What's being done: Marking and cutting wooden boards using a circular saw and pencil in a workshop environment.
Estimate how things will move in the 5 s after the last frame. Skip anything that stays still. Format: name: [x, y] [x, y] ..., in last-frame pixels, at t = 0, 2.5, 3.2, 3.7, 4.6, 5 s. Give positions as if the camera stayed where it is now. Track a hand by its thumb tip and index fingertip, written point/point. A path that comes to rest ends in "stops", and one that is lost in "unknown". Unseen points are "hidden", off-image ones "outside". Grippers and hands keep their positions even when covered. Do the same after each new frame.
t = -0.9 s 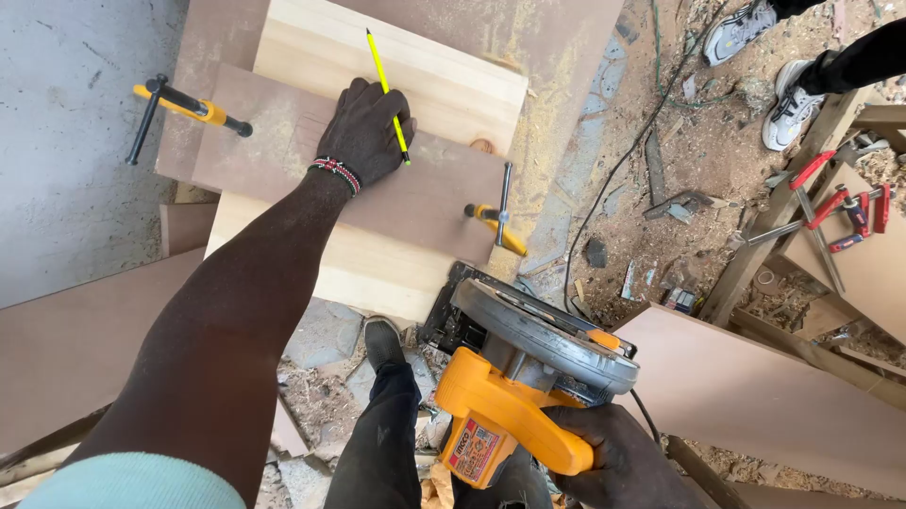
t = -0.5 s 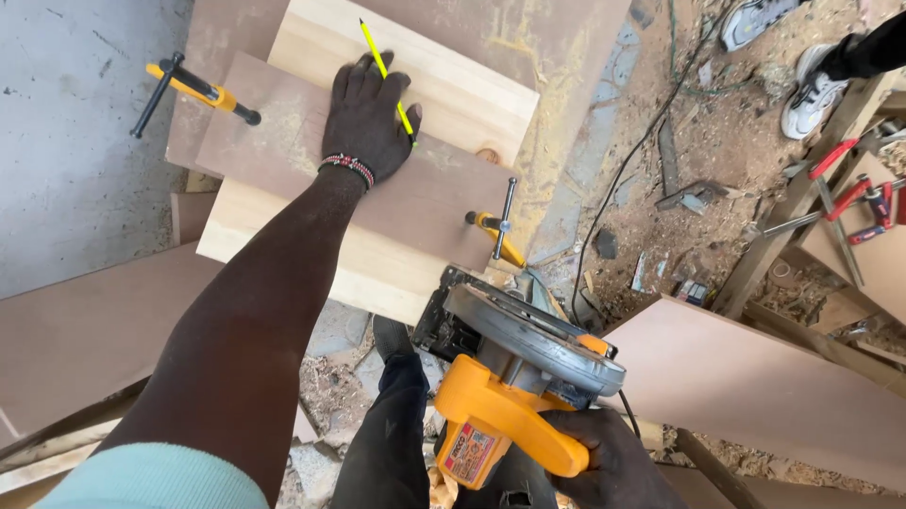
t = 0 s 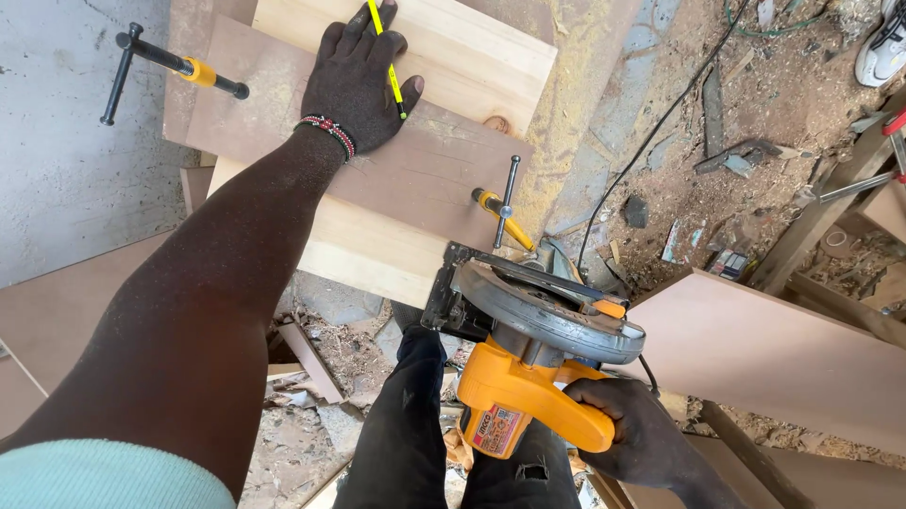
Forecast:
orange circular saw: [535, 346] hidden [473, 307] [450, 301] [413, 285] [402, 276]
yellow pencil: [388, 59] [386, 32] [386, 34] [390, 41] stops

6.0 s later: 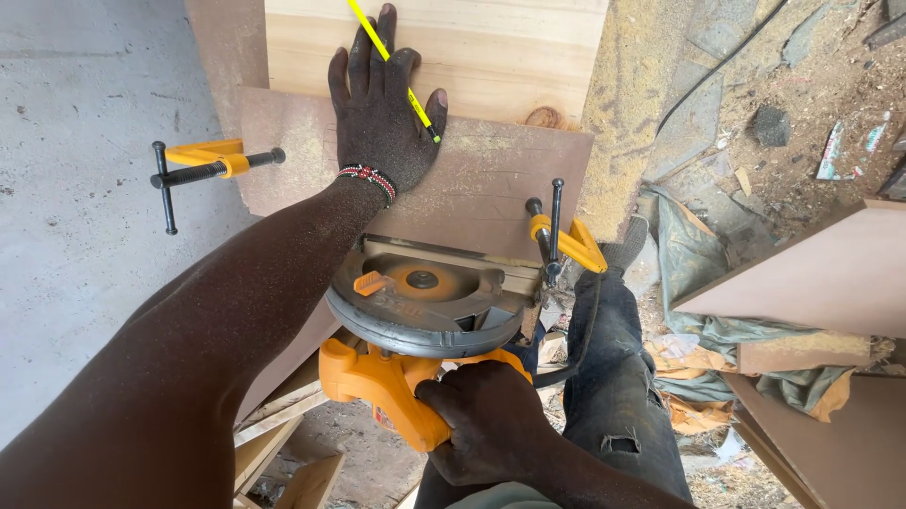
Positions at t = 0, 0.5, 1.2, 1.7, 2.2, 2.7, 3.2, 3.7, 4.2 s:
orange circular saw: [422, 331] [411, 330] [394, 326] [388, 324] [381, 325] [372, 323] [363, 323] [359, 315] [343, 313]
yellow pencil: [394, 68] [397, 72] [395, 71] [394, 69] [396, 71] [369, 78] [363, 65] [370, 70] [362, 54]
left hand: [439, 97]/[416, 67] [441, 93]/[416, 64] [439, 94]/[415, 63] [440, 94]/[418, 64] [441, 92]/[417, 61] [406, 121]/[387, 68] [405, 112]/[386, 61] [406, 108]/[386, 61] [401, 105]/[382, 58]
right hand: [443, 441]/[426, 401] [429, 440]/[420, 402] [414, 434]/[398, 395] [407, 438]/[392, 395] [398, 436]/[388, 397] [383, 423]/[381, 390] [371, 423]/[374, 399] [364, 417]/[368, 397] [345, 419]/[349, 397]

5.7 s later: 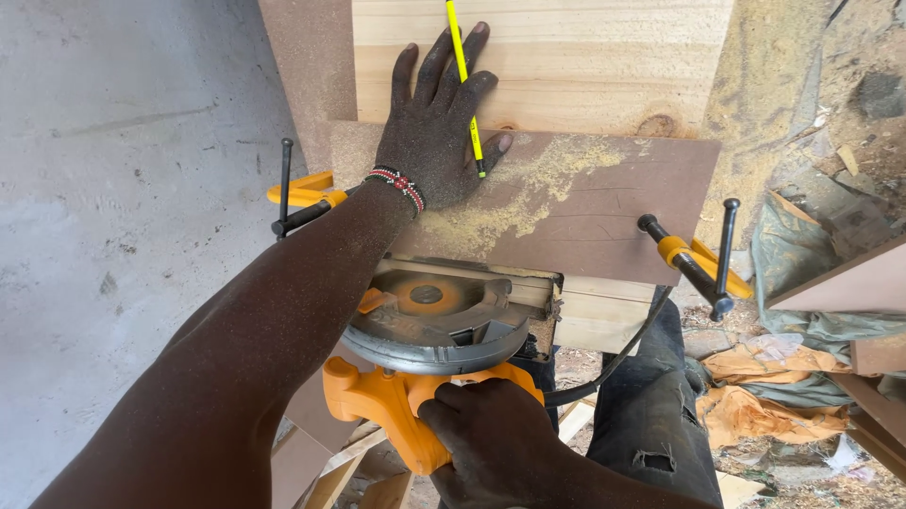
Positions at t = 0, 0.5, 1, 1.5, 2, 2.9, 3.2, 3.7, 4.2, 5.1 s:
orange circular saw: [425, 351] [408, 351] [396, 348] [384, 346] [371, 377] outside outside outside outside outside
yellow pencil: [464, 85] [462, 89] [460, 86] [462, 83] [467, 89] [475, 58] [474, 65] [481, 75] [471, 65] [468, 61]
yellow C-clamp: [699, 263] [699, 263] [699, 263] [699, 263] [699, 263] [699, 263] [699, 263] [699, 263] [699, 263] [678, 271]
left hand: [507, 137]/[488, 90] [505, 138]/[484, 92] [503, 137]/[484, 91] [506, 136]/[484, 88] [507, 128]/[488, 83] [507, 86]/[493, 44] [525, 71]/[503, 34] [523, 86]/[509, 52] [519, 80]/[501, 38] [512, 80]/[485, 47]
right hand: [444, 469]/[441, 430] [427, 466]/[422, 429] [408, 466]/[400, 421] [364, 449]/[370, 414] [354, 472]/[351, 451] outside outside outside [886, 52]/[865, 48] [691, 376]/[697, 368]

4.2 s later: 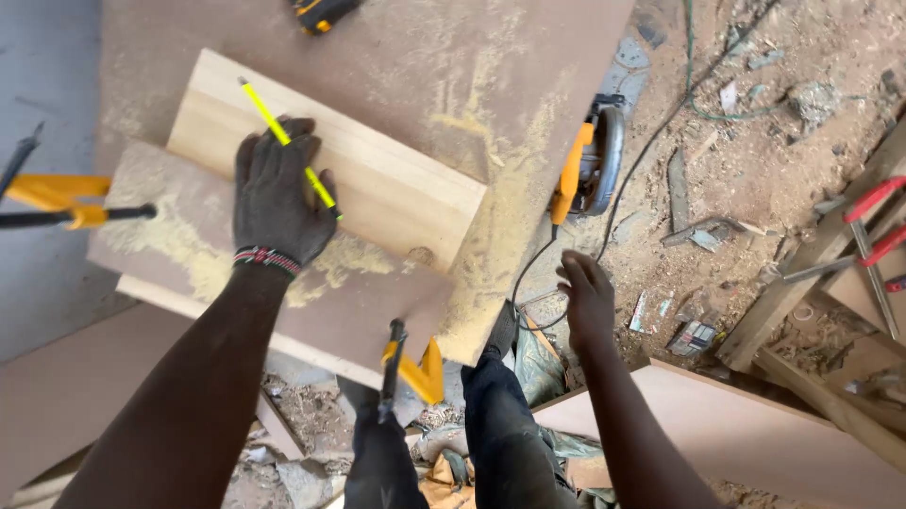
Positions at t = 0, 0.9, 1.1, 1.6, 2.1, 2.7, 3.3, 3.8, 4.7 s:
yellow pencil: [290, 148] [294, 143] [296, 146] [242, 190] outside [42, 255] [19, 295] [103, 123] outside
yellow C-clamp: [413, 370] [395, 368] [414, 362] [385, 359] [359, 354] [416, 335] [413, 334] [415, 353] [497, 246]
yellow C-clamp: [59, 201] [59, 201] [59, 201] [59, 201] [76, 205] [104, 188] outside [28, 202] [33, 254]
left hand: [330, 176]/[321, 141] [328, 173]/[310, 140] [327, 173]/[308, 143] [278, 186]/[269, 171] [81, 136]/[83, 136] outside/[1, 159] [54, 242]/[23, 252] [124, 151]/[111, 116] outside
right hand: [566, 257]/[563, 250] [365, 453]/[376, 448] [460, 438]/[445, 389] [365, 366]/[388, 320] [360, 420]/[323, 403] [381, 359]/[393, 381] [382, 362]/[396, 380] [380, 377]/[389, 387] [467, 269]/[472, 254]

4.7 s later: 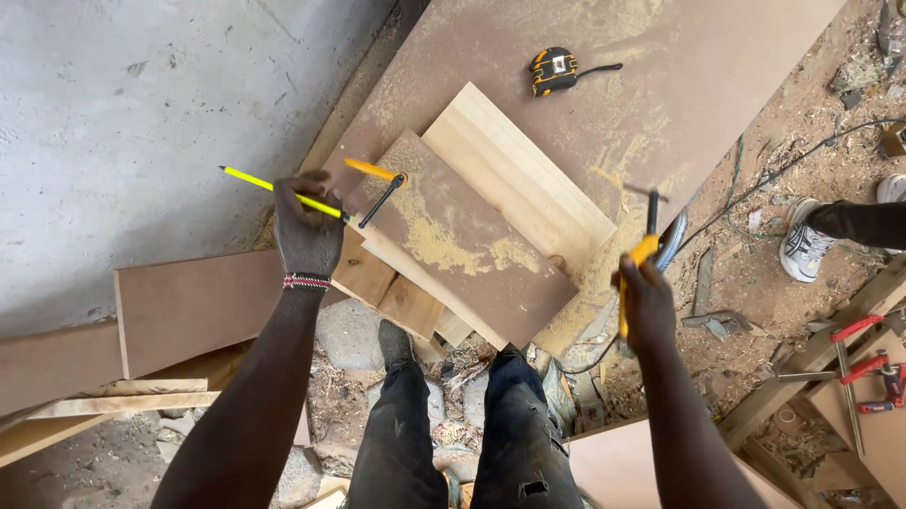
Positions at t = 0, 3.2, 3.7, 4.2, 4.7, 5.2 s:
yellow pencil: [283, 192] hidden hidden [395, 105] [423, 65] [435, 54]
yellow C-clamp: [637, 262] [604, 177] stops
yellow C-clamp: [377, 178] hidden [417, 119] [444, 93] [478, 72] [510, 76]
light pine board: [484, 212] hidden hidden [473, 238] [477, 231] [478, 225]

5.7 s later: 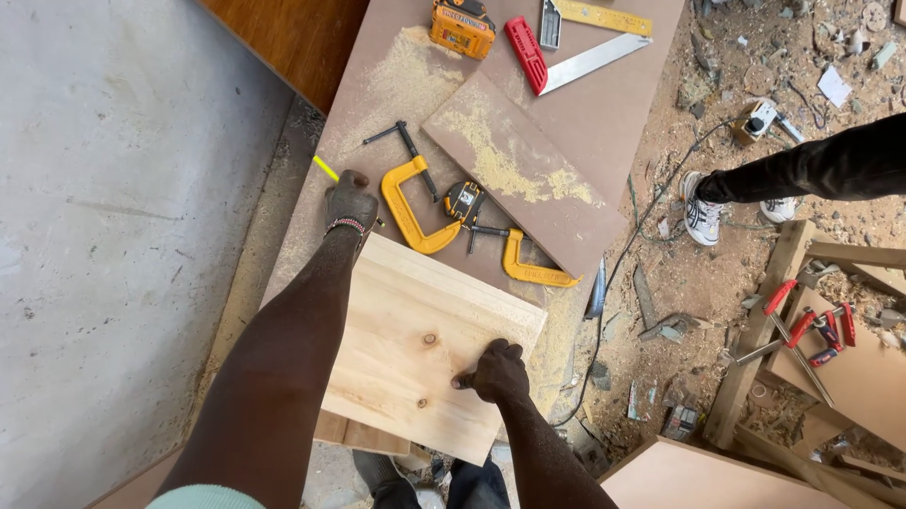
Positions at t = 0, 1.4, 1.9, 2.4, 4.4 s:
yellow pencil: [337, 178] [372, 164] stops
light pine board: [428, 348] [429, 347] [427, 356] [419, 397] outside
left hand: [370, 193]/[366, 182] [397, 303]/[339, 274] [350, 386]/[300, 371] [344, 459]/[304, 453] outside
right hand: [453, 379]/[498, 356] [453, 381]/[501, 360] [451, 392]/[500, 361] [454, 423]/[499, 397] outside

